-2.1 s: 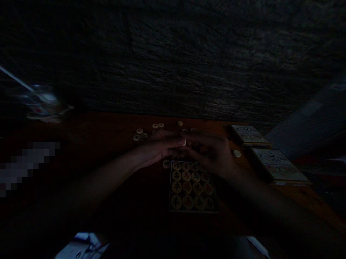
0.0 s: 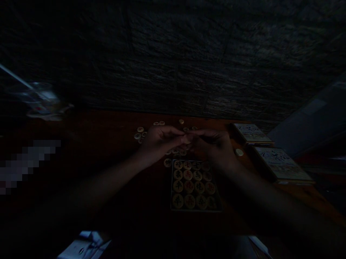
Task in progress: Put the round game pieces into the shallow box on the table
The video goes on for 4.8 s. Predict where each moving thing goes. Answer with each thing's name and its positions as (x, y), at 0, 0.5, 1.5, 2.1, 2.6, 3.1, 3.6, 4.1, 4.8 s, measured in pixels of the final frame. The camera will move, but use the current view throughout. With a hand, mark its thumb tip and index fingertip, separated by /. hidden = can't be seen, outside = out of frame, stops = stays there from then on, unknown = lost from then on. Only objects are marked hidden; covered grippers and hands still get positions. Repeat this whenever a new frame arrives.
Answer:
round wooden game piece: (188, 137) (187, 136) (188, 137) (188, 135) (188, 136) (189, 138) (211, 180) (212, 190) (214, 203)
left hand: (188, 138)/(188, 136) (190, 144)/(190, 133) (191, 142)/(191, 134) (188, 136)/(188, 131) (187, 135)/(193, 136) (187, 135)/(189, 134) (178, 127)/(180, 130) stops
right hand: (186, 138)/(185, 133) (186, 141)/(187, 132) (185, 142)/(187, 133) (188, 142)/(186, 133) (190, 144)/(184, 135) (192, 145)/(185, 137) (220, 189)/(210, 179) (223, 208)/(211, 199) (238, 198)/(230, 192)

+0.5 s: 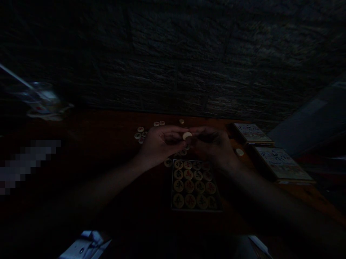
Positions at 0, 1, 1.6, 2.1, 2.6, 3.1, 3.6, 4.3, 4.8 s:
round wooden game piece: (188, 136) (189, 137) (189, 135) (189, 136) (189, 138) (212, 180) (213, 190) (214, 203) (214, 203)
printed Chinese chess box lid: (280, 164) (280, 164) (280, 164) (280, 164) (280, 164) (280, 164) (280, 164) (280, 164) (288, 163)
left hand: (191, 144)/(191, 133) (192, 142)/(191, 134) (188, 136)/(188, 131) (188, 135)/(193, 135) (188, 135)/(190, 134) (178, 127)/(180, 130) (177, 128)/(180, 132) (175, 127)/(178, 130) (173, 117)/(176, 119)
right hand: (186, 141)/(187, 132) (186, 142)/(188, 133) (188, 142)/(186, 133) (190, 144)/(184, 135) (192, 145)/(185, 137) (221, 189)/(210, 179) (224, 208)/(212, 199) (238, 198)/(231, 192) unknown

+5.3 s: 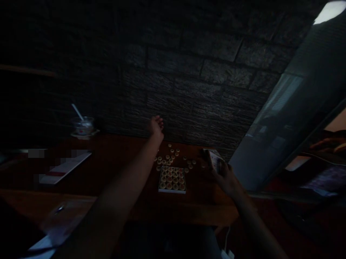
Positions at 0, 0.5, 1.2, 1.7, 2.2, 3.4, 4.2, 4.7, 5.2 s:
printed Chinese chess box lid: (216, 162) (183, 155) (173, 174) (172, 177) (172, 177) (172, 178) (170, 180) (178, 162) (179, 160)
left hand: (158, 117)/(163, 117) (177, 154)/(180, 151) (164, 167)/(164, 174) (165, 171)/(165, 178) (165, 171)/(167, 168) (170, 179)/(168, 170) (170, 172)/(170, 171) (176, 152)/(175, 151) (175, 147)/(175, 150)
right hand: (211, 167)/(213, 159) (177, 166)/(186, 151) (176, 179)/(174, 177) (178, 181)/(175, 177) (178, 181)/(175, 179) (175, 194)/(177, 170) (175, 198)/(174, 167) (180, 150)/(179, 153) unknown

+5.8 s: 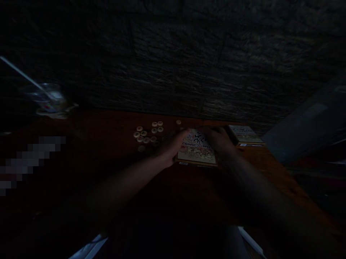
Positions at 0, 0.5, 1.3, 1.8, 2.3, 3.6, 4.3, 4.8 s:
printed Chinese chess box lid: (196, 147) (194, 142) (194, 135) (194, 134) (199, 138) (189, 141) (188, 136) (187, 132)
left hand: (190, 128)/(190, 133) (187, 125)/(188, 129) (191, 127)/(187, 133) (186, 122)/(187, 129) (189, 127)/(190, 133) (183, 121)/(182, 124) unknown
right hand: (193, 127)/(194, 131) (197, 126)/(197, 130) (196, 128)/(197, 133) (201, 123)/(197, 130) (199, 123)/(197, 129) (192, 123)/(190, 126) unknown

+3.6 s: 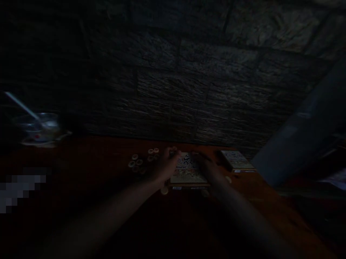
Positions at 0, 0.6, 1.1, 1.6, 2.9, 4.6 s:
printed Chinese chess box lid: (188, 170) (187, 165) (186, 161) (216, 162) hidden (232, 155)
printed Chinese chess box lid: (237, 160) (237, 160) (237, 160) (237, 160) (258, 234) (243, 224)

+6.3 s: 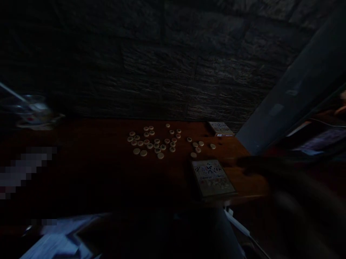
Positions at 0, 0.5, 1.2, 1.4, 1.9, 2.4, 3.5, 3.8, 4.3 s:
printed Chinese chess box lid: (212, 178) (213, 178) (186, 172) (186, 172) (192, 173) (192, 167) (184, 130) (200, 134) (238, 150)
right hand: (223, 180)/(215, 156) (215, 175)/(212, 160) (192, 140)/(189, 135) (186, 124)/(182, 125) (190, 129)/(187, 127) (190, 128)/(188, 128) (195, 121)/(192, 127) (202, 121)/(199, 125) (237, 136)/(236, 138)

